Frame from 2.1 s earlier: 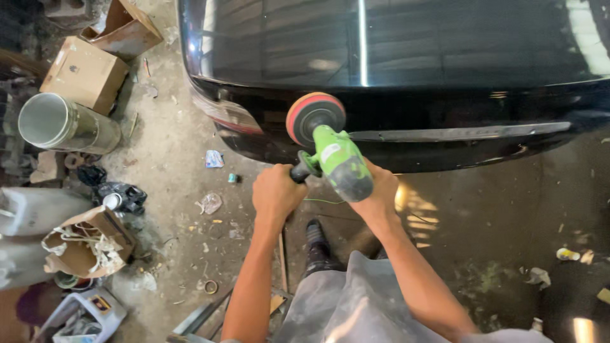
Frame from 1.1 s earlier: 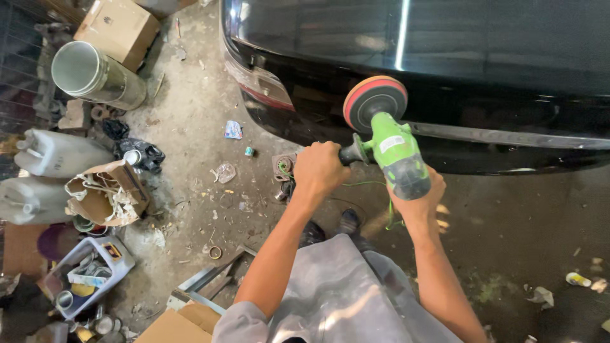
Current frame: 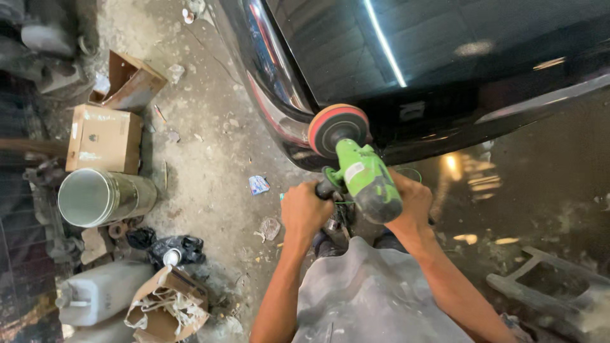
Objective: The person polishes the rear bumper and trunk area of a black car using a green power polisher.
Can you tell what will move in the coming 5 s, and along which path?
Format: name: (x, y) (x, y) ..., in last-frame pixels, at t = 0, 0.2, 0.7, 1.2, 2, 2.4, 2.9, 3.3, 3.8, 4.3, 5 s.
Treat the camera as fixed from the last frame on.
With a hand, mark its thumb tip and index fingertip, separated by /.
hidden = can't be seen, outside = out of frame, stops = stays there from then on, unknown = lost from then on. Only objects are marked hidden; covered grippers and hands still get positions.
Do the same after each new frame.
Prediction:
green power polisher with red and orange pad: (355, 166) (344, 163) (349, 161) (396, 162) (396, 175) (425, 168) (463, 165) (401, 183) (396, 188) (396, 184) (422, 176)
left hand: (328, 196)/(323, 186) (319, 194)/(313, 187) (329, 196)/(323, 191) (363, 194)/(356, 186) (366, 207)/(358, 190) (389, 203)/(379, 194) (424, 195)/(411, 187) (377, 208)/(366, 198) (374, 213)/(365, 203) (370, 208)/(362, 196) (377, 207)/(368, 192)
right hand: (366, 186)/(374, 172) (360, 184)/(371, 179) (368, 185)/(383, 181) (406, 193)/(416, 176) (410, 197)/(418, 189) (439, 196)/(443, 185) (468, 192)/(472, 184) (421, 197)/(424, 192) (416, 201)/(421, 196) (409, 204)/(413, 190) outside

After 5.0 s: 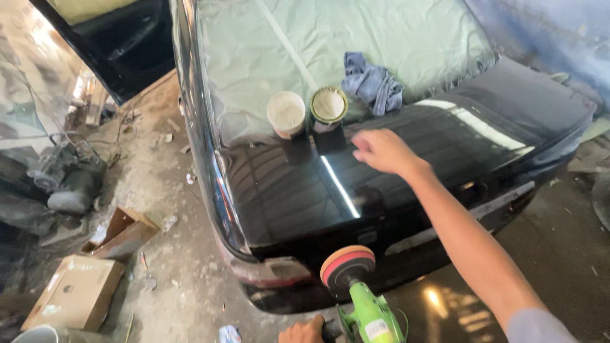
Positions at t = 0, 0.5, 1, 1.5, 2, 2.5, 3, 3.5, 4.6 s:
green power polisher with red and orange pad: (366, 305) (361, 309) (355, 312) (350, 316) outside outside outside outside outside
right hand: (357, 159)/(359, 146) (318, 123)/(321, 120) (321, 120)/(322, 118) (338, 140)/(330, 117) (361, 284)/(369, 269) (350, 257)/(371, 257) (354, 260)/(378, 256) (361, 256)/(387, 255) (325, 286)/(351, 282)

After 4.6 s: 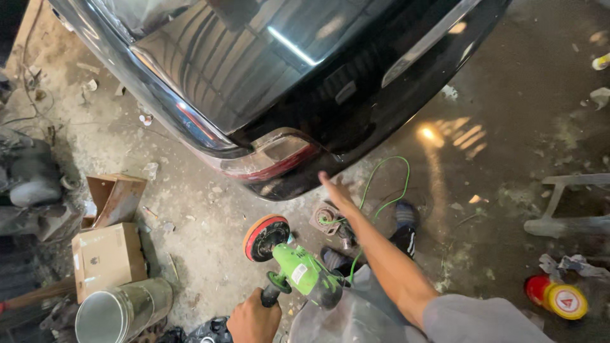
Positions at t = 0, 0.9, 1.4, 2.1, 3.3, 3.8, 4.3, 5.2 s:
green power polisher with red and orange pad: (292, 263) (388, 240) (418, 196) (419, 176) (426, 159) (400, 166) (411, 160) (422, 153)
left hand: (274, 301)/(265, 297) (368, 274)/(359, 268) (400, 231)/(393, 227) (404, 204)/(392, 204) (422, 183)/(402, 188) (397, 193)/(385, 194) (402, 189)/(391, 191) (414, 180)/(398, 183)
right hand: (315, 178)/(339, 169) (432, 281)/(427, 231) (430, 213)/(434, 202) (427, 195)/(430, 188) (428, 179)/(430, 173) (411, 182)/(416, 181) (418, 176)/(422, 174) (424, 171)/(426, 166)

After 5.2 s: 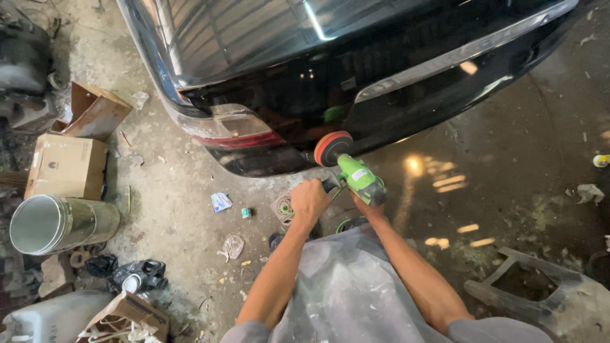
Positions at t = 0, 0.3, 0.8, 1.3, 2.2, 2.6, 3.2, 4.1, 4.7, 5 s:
green power polisher with red and orange pad: (351, 170) (340, 172) (332, 176) (329, 177) (336, 174) (345, 171) (326, 167) (347, 159) (361, 150) (346, 163)
left hand: (330, 193)/(317, 191) (318, 198)/(310, 196) (316, 201)/(311, 196) (315, 203)/(310, 196) (318, 197)/(314, 193) (326, 195)/(321, 191) (313, 194)/(307, 188) (339, 181)/(317, 181) (338, 175)/(327, 175) (329, 187)/(319, 185)
right hand: (350, 188)/(352, 183) (344, 190)/(349, 191) (345, 199)/(350, 190) (341, 194)/(346, 186) (347, 194)/(353, 188) (356, 189)/(360, 187) (342, 183)/(347, 181) (354, 175)/(358, 175) (361, 165)/(365, 164) (350, 177)/(356, 178)

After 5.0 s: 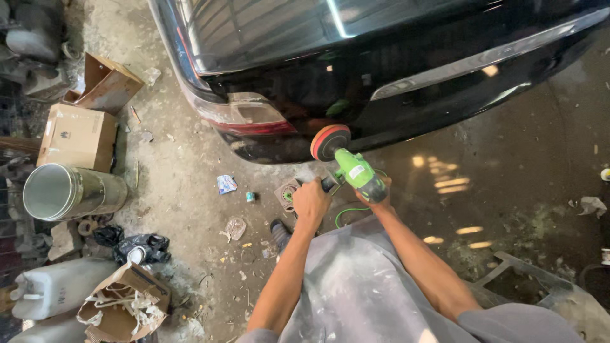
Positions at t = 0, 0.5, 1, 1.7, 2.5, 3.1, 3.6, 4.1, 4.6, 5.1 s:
green power polisher with red and orange pad: (349, 165) (314, 169) (338, 162) (305, 160) (332, 169) (342, 167) (368, 144) (356, 154) (345, 165) (326, 165)
left hand: (329, 188)/(319, 185) (296, 200)/(289, 187) (313, 188)/(306, 181) (286, 188)/(278, 181) (319, 193)/(310, 181) (326, 187)/(320, 181) (333, 175)/(327, 167) (327, 181)/(321, 174) (324, 187)/(319, 182) (311, 194)/(306, 186)
right hand: (352, 180)/(358, 181) (327, 184)/(332, 182) (343, 179)/(348, 174) (317, 177)/(321, 173) (347, 183)/(351, 173) (356, 180)/(359, 171) (373, 170)/(378, 158) (364, 169)/(367, 163) (356, 182)/(363, 182) (339, 185)/(346, 176)

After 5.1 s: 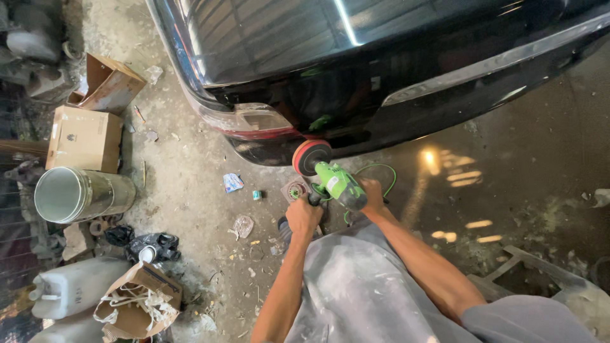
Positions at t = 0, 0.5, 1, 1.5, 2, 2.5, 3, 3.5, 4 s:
green power polisher with red and orange pad: (330, 176) (353, 172) (354, 174) (332, 177) (333, 169) (341, 157) (368, 140) (298, 149) (352, 123)
left hand: (316, 206)/(310, 198) (332, 199)/(327, 194) (332, 201)/(328, 197) (318, 205)/(311, 197) (314, 199)/(308, 188) (308, 191)/(304, 183) (326, 173)/(322, 162) (274, 181)/(272, 169) (307, 158)/(305, 147)
right hand: (344, 197)/(350, 186) (359, 194)/(367, 191) (359, 195)/(364, 190) (346, 191)/(350, 186) (348, 183)/(350, 176) (347, 177)/(352, 169) (368, 168)/(374, 156) (311, 171)/(316, 159) (351, 151)/(360, 145)

